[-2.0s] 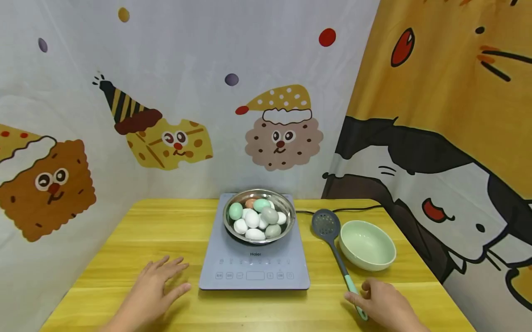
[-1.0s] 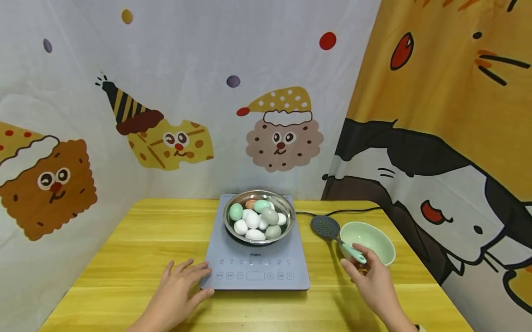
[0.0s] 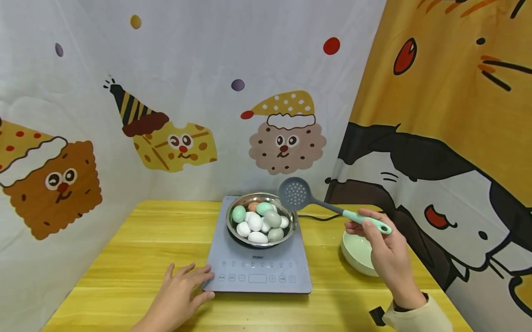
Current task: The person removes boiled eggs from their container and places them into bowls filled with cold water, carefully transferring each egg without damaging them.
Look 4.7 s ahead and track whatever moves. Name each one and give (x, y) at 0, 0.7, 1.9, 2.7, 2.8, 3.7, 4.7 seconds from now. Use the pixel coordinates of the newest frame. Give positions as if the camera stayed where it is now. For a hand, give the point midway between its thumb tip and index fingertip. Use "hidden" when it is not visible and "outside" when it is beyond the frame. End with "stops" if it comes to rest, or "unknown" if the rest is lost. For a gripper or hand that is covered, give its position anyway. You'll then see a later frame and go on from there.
gray slotted spoon with mint handle: (328, 207) (312, 218) (305, 220) (306, 219) (312, 219) (323, 220) (410, 250)
gray egg: (272, 219) (272, 222) (261, 235) (261, 227) (265, 228) (281, 212) (363, 232)
right hand: (364, 217) (346, 232) (340, 216) (343, 210) (347, 211) (370, 214) (472, 250)

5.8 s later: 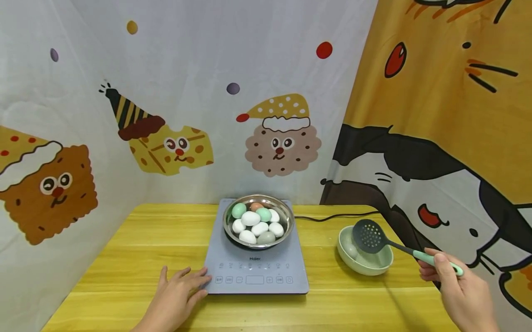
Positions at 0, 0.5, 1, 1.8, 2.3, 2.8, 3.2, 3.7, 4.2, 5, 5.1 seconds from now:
gray slotted spoon with mint handle: (400, 247) (403, 241) (394, 244) (346, 219) (288, 211) (284, 216) (277, 226) (274, 226) (279, 220) (283, 224) (284, 226)
white egg: (250, 219) (250, 219) (250, 219) (250, 219) (250, 219) (250, 219) (245, 225) (240, 228) (240, 229) (237, 226) (237, 225)
right hand: (436, 254) (431, 261) (420, 267) (390, 236) (317, 227) (306, 234) (301, 243) (302, 238) (307, 223) (319, 216) (322, 217)

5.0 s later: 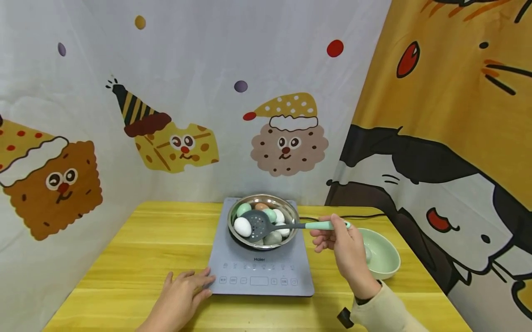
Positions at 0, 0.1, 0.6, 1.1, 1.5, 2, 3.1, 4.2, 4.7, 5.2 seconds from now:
gray slotted spoon with mint handle: (289, 226) (290, 227) (308, 225) (340, 224) (386, 236) (423, 255) (426, 263) (414, 263) (412, 256) (412, 256)
white egg: (243, 227) (243, 226) (258, 220) (289, 214) (332, 218) (367, 227) (376, 242) (372, 245) stops
right hand: (327, 218) (329, 219) (349, 221) (390, 223) (446, 242) (490, 268) (480, 277) (449, 277) (443, 277) (442, 278)

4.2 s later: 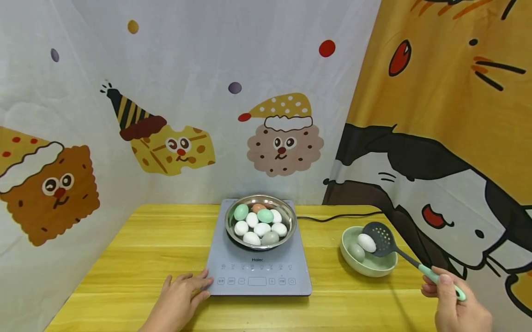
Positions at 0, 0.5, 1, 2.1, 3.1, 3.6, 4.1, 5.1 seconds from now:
gray slotted spoon with mint handle: (409, 259) (407, 252) (407, 252) (302, 212) (298, 211) (289, 220) (278, 237) (308, 228)
mint green egg: (265, 216) (265, 216) (265, 216) (265, 216) (261, 214) (247, 223) (243, 232) (264, 223)
right hand: (443, 273) (437, 272) (436, 273) (327, 227) (333, 208) (324, 221) (308, 253) (350, 228)

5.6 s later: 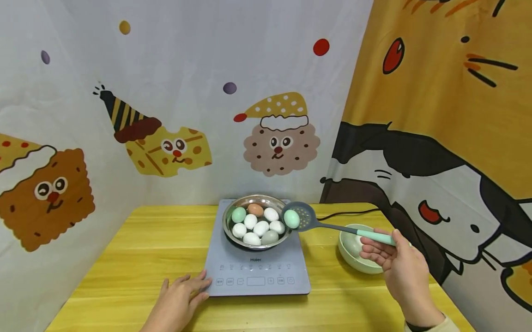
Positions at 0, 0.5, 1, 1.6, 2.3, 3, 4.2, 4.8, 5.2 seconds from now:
gray slotted spoon with mint handle: (337, 228) (395, 239) (422, 255) (418, 264) (335, 216) (285, 231) (282, 233) (288, 230) (302, 224)
mint green egg: (292, 219) (348, 221) (373, 235) (360, 256) stops
white egg: (252, 239) (252, 239) (252, 239) (252, 239) (252, 239) (252, 239) (248, 237) (245, 232) (258, 224)
right hand: (386, 228) (455, 249) (479, 269) (468, 279) (374, 235) (319, 247) (316, 241) (332, 225) (345, 219)

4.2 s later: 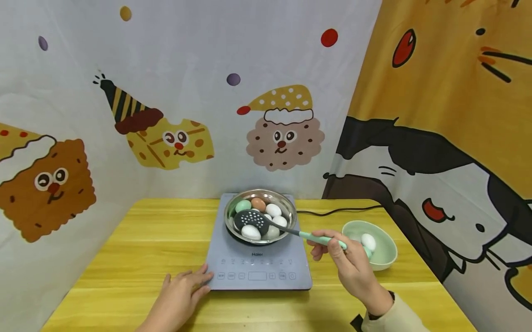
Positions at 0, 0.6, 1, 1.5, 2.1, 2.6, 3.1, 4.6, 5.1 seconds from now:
gray slotted spoon with mint handle: (286, 230) (292, 227) (306, 221) (326, 216) (408, 240) (430, 254) (423, 256) (261, 243) (274, 246)
white egg: (251, 232) (247, 227) (261, 220) (280, 210) (358, 221) (383, 239) (375, 257) stops
right hand: (321, 239) (336, 222) (350, 217) (375, 216) (473, 254) (482, 270) (467, 272) (275, 279) (297, 275)

